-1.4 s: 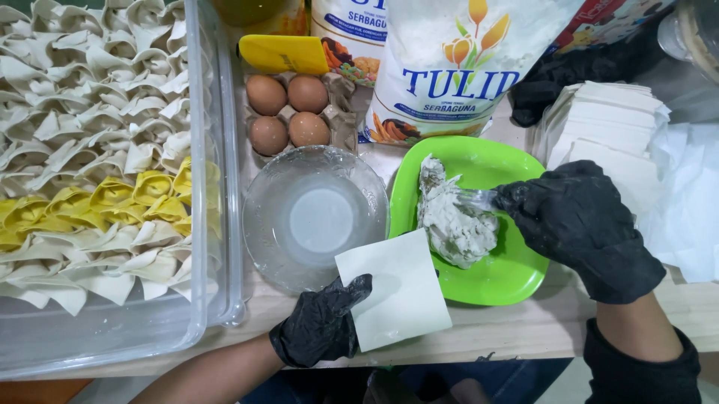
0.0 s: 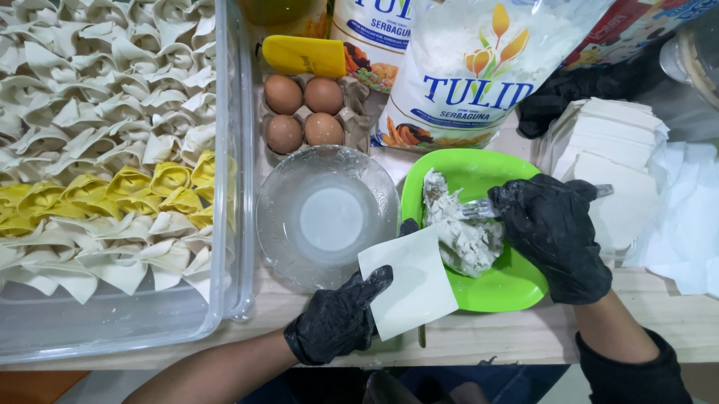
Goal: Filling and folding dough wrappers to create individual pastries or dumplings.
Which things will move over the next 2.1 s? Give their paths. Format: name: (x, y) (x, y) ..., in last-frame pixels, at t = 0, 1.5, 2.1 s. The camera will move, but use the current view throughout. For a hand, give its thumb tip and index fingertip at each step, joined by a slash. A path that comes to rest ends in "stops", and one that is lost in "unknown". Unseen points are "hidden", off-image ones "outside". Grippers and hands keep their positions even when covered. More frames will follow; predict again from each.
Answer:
right hand: (506, 198)/(506, 194) (512, 205)/(498, 191) (492, 199)/(507, 209)

